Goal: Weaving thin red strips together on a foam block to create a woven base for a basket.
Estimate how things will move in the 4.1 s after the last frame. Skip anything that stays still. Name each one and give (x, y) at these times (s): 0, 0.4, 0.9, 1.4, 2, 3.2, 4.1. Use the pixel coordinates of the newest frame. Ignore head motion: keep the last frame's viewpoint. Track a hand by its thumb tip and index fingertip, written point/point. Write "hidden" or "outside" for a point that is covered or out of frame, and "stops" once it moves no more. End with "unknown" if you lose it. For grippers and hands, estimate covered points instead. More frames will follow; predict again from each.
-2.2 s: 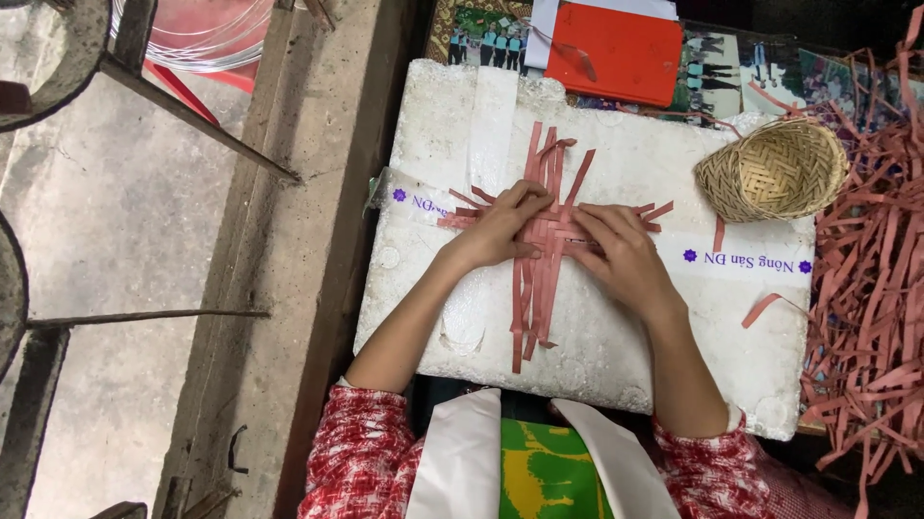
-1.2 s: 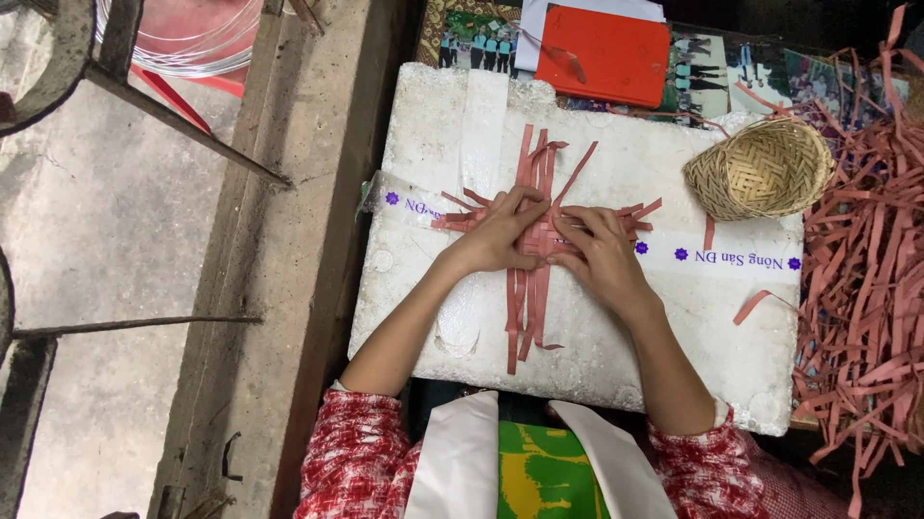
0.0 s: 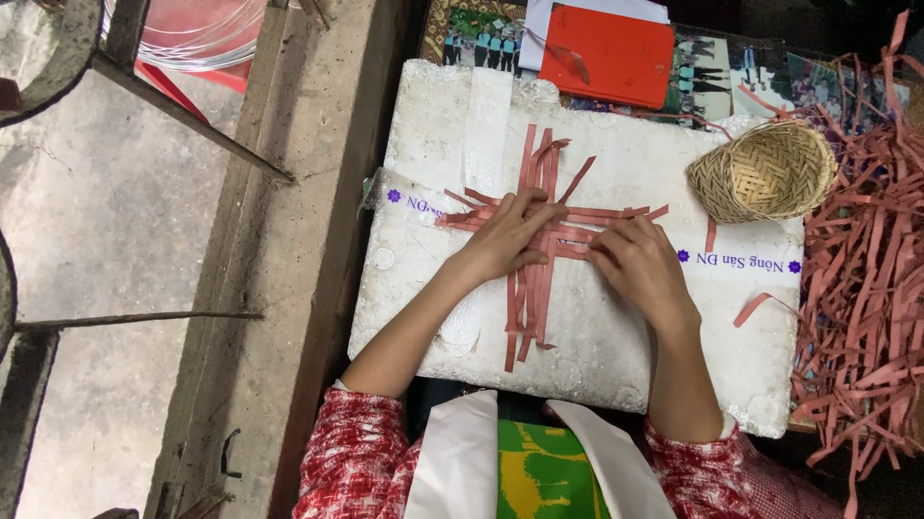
left hand: (545, 263)/(559, 213) (545, 264)/(560, 206) (545, 264)/(558, 208) (545, 264)/(556, 210) (545, 265)/(557, 208) (536, 266)/(518, 203) (536, 267)/(512, 202)
right hand: (592, 253)/(594, 247) (587, 257)/(592, 250) (589, 254)/(593, 255) (587, 251)/(591, 252) (573, 249)/(578, 242) (552, 250)/(556, 221) (550, 251)/(557, 220)

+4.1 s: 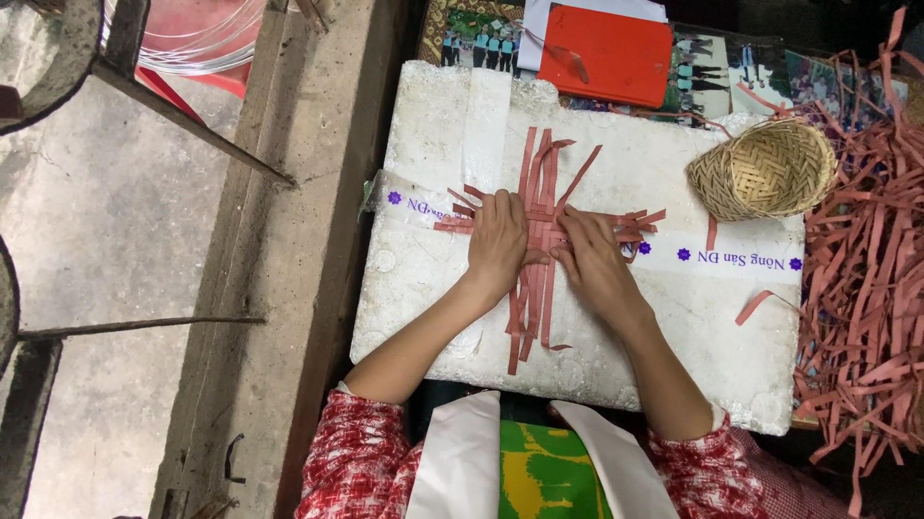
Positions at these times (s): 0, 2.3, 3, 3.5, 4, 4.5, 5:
thin red strip: hidden hidden hidden (663, 272) (591, 234) (577, 176) (584, 168)
left hand: (537, 267)/(513, 203) (547, 258)/(531, 207) (547, 260)/(532, 212) stops
right hand: (551, 252)/(558, 221) outside/(920, 226) unknown

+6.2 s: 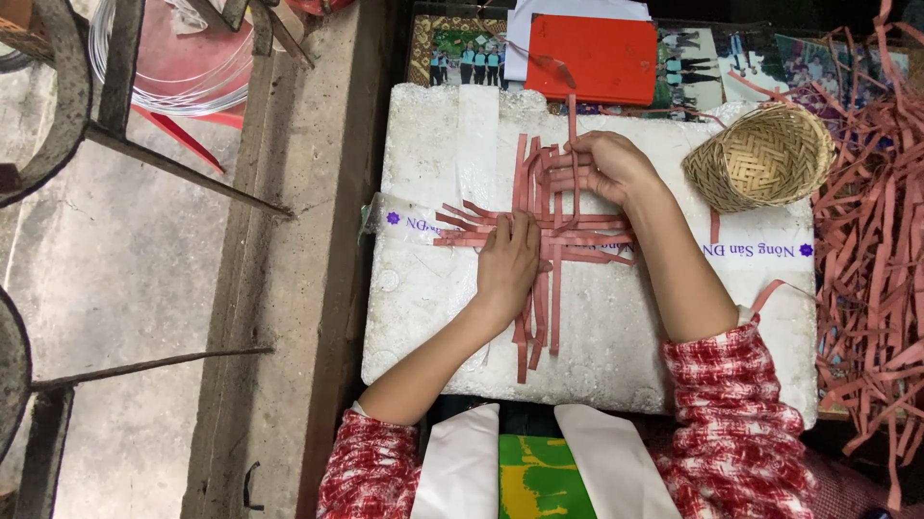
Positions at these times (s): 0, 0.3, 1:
thin red strip: (575, 161) (570, 159) (559, 145)
right hand: (569, 143)/(562, 147) (565, 141)/(558, 147) (558, 131)/(550, 130)

